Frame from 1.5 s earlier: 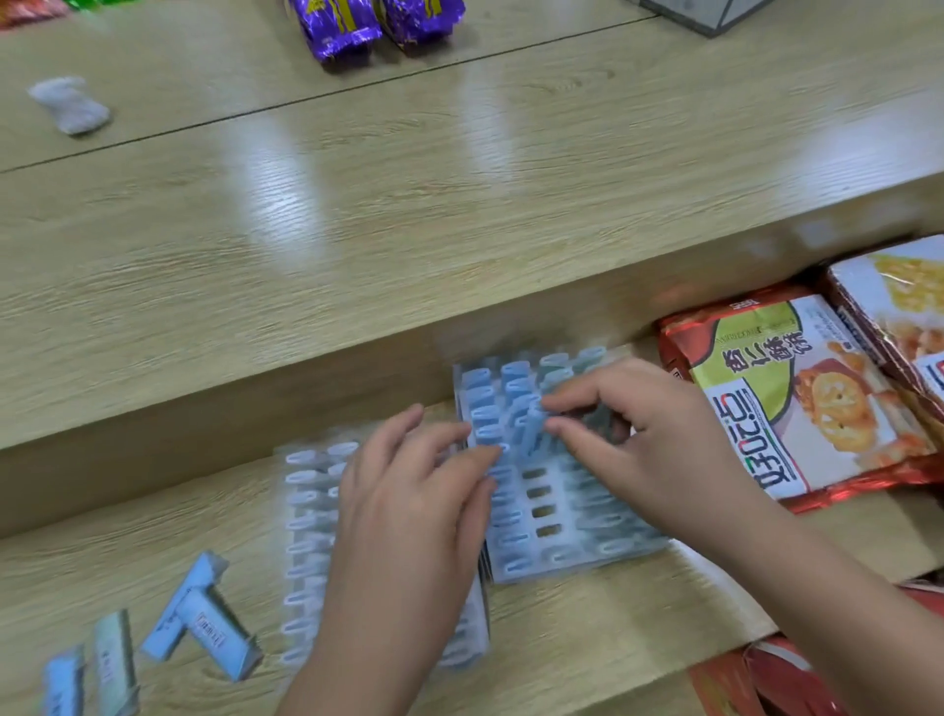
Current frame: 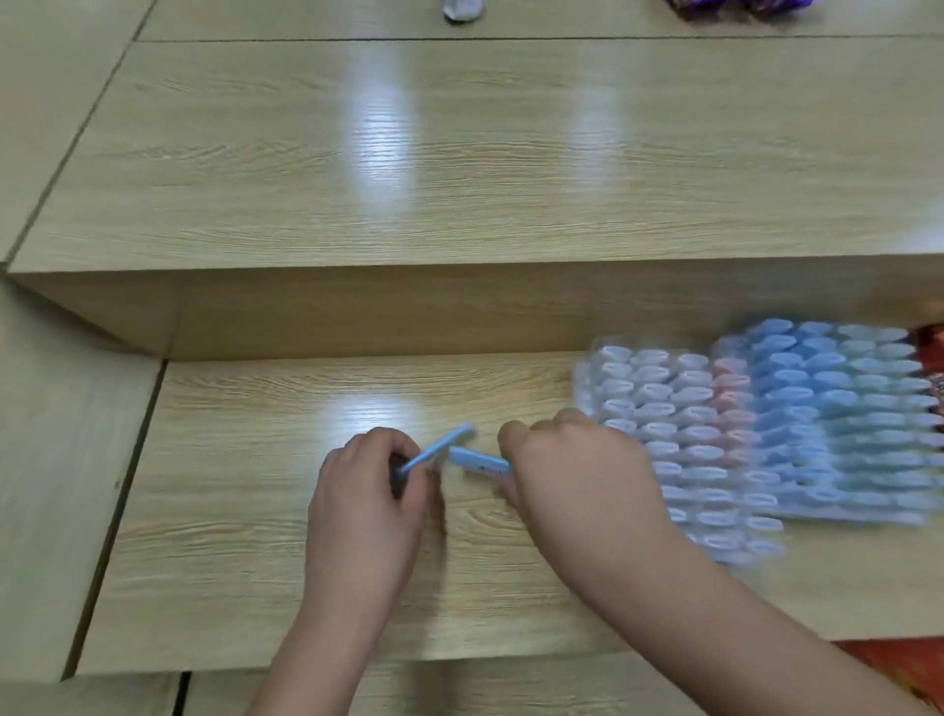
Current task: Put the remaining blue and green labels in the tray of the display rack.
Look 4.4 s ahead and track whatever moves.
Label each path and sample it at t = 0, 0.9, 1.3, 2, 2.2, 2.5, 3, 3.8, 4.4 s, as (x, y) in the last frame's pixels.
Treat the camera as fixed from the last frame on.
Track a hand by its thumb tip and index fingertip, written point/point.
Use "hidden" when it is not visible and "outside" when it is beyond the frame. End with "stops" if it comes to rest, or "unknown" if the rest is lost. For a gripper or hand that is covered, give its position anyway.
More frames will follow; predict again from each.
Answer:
blue label: (435, 449) (940, 392) (910, 415) (919, 426) outside (915, 421) (894, 422) hidden hidden
blue label: (481, 462) (905, 422) (854, 410) hidden hidden hidden hidden hidden hidden
blue label: (399, 492) (399, 492) (399, 492) (399, 492) (399, 492) (399, 492) (399, 492) (365, 490) (341, 489)
left hand: (418, 468)/(418, 464) (871, 426)/(870, 442) (849, 437)/(868, 434) (848, 441)/(823, 451) (829, 442)/(822, 400) (807, 460)/(789, 416) (807, 452)/(787, 414) (425, 492)/(415, 456) (356, 480)/(356, 471)
right hand: (496, 452)/(504, 440) outside/(936, 406) (871, 415)/(861, 400) (872, 437)/(859, 408) (887, 434)/(884, 415) (878, 433)/(872, 413) (867, 433)/(866, 424) (522, 464)/(511, 442) (416, 476)/(428, 464)

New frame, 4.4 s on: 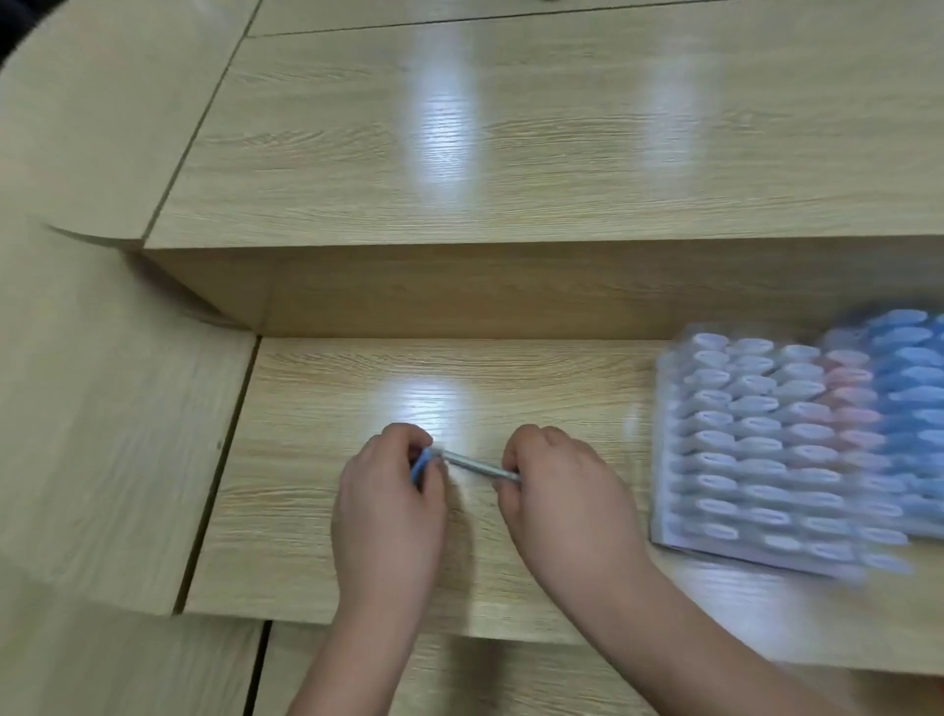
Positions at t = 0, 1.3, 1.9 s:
blue label: (420, 465) outside outside
left hand: (433, 458)/(434, 449) outside outside
right hand: (493, 458)/(505, 447) outside outside

